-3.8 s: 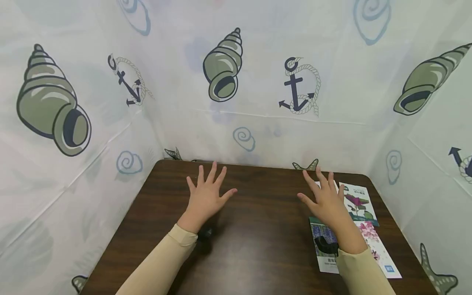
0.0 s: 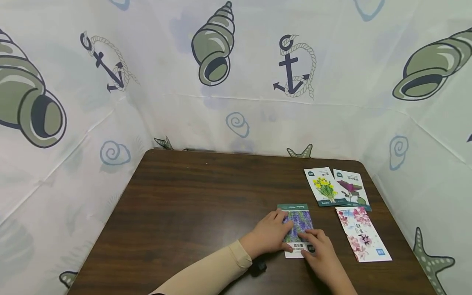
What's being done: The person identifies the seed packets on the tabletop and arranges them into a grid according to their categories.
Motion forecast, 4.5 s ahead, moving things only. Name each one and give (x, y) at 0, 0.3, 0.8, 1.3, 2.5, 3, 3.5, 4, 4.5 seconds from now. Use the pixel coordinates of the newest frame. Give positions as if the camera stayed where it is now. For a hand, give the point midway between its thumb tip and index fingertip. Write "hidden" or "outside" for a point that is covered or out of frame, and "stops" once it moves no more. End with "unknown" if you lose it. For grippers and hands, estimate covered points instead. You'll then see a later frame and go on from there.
purple lavender seed packet: (296, 230) (292, 230) (286, 227) (273, 217) (237, 186) (232, 182) (232, 178) stops
left hand: (284, 239) (279, 240) (272, 236) (264, 220) (229, 191) (227, 187) (225, 186) (225, 186) (231, 183)
right hand: (293, 242) (289, 242) (281, 239) (268, 230) (231, 197) (227, 193) (224, 188) (228, 191) (264, 195)

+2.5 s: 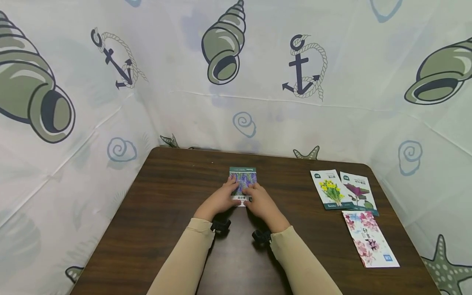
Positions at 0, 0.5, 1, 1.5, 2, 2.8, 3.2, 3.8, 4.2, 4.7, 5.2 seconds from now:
purple lavender seed packet: (243, 186) (238, 182) (237, 177) (237, 176) (239, 177) (238, 174) stops
pink blossom seed packet: (370, 238) (370, 238) (370, 238) (370, 238) (370, 238) (369, 237) (369, 237) (366, 238) (348, 234) (327, 230) (303, 220)
left hand: (234, 191) (233, 187) (231, 186) (231, 185) (237, 183) stops
right hand: (237, 196) (232, 192) (230, 187) (234, 191) (270, 196) (366, 217) (362, 226) (352, 231) (336, 227) (314, 225) (291, 222)

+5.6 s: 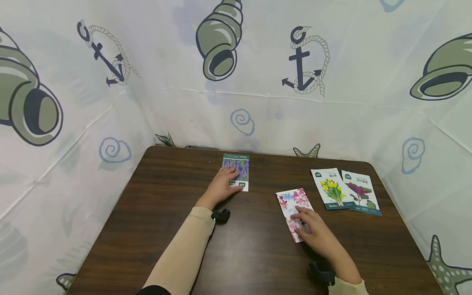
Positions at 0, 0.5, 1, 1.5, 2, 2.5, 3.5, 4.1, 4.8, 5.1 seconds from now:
pink blossom seed packet: (299, 214) (294, 210) (291, 206) (285, 198) (281, 190) (280, 188) (276, 182) (275, 178) stops
right hand: (287, 224) (281, 220) (276, 214) (270, 206) (268, 199) (270, 195) (267, 195) stops

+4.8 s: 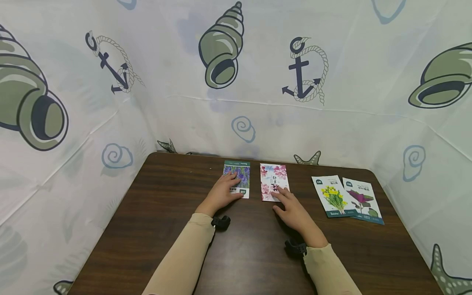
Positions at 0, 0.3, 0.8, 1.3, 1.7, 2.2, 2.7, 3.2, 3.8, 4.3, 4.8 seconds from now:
yellow flower seed packet: (333, 197) (333, 197) (333, 197) (333, 197) (333, 197) (332, 196) (326, 194) (324, 197) (323, 204) (324, 214) (322, 225)
right hand: (266, 200) (266, 200) (267, 198) (282, 191) (304, 188) (323, 193) (316, 194) (313, 196) (311, 204) (312, 215) (310, 226)

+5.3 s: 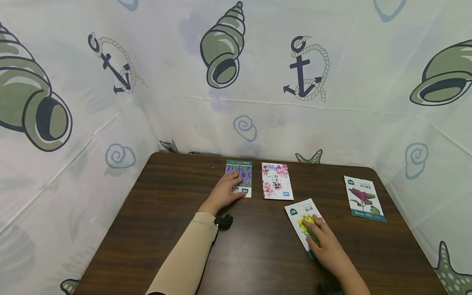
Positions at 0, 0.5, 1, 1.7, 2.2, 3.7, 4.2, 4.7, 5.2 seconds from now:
yellow flower seed packet: (309, 227) (289, 231) (269, 233) (255, 231) (250, 233) (236, 232) stops
right hand: (298, 228) (277, 234) (262, 233) (248, 237) (246, 241) (238, 246) (244, 237) (269, 225) (317, 200)

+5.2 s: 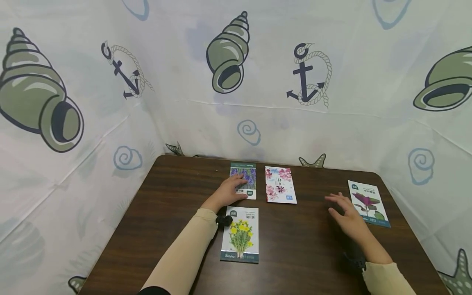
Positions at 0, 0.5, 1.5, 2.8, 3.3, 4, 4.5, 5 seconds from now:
magenta leaf seed packet: (368, 203) (367, 203) (361, 206) (338, 206) (329, 210) (313, 234) (296, 240) (289, 241)
right hand: (320, 203) (345, 194) (343, 200) (318, 202) (309, 208) (296, 229) (280, 238) (273, 239)

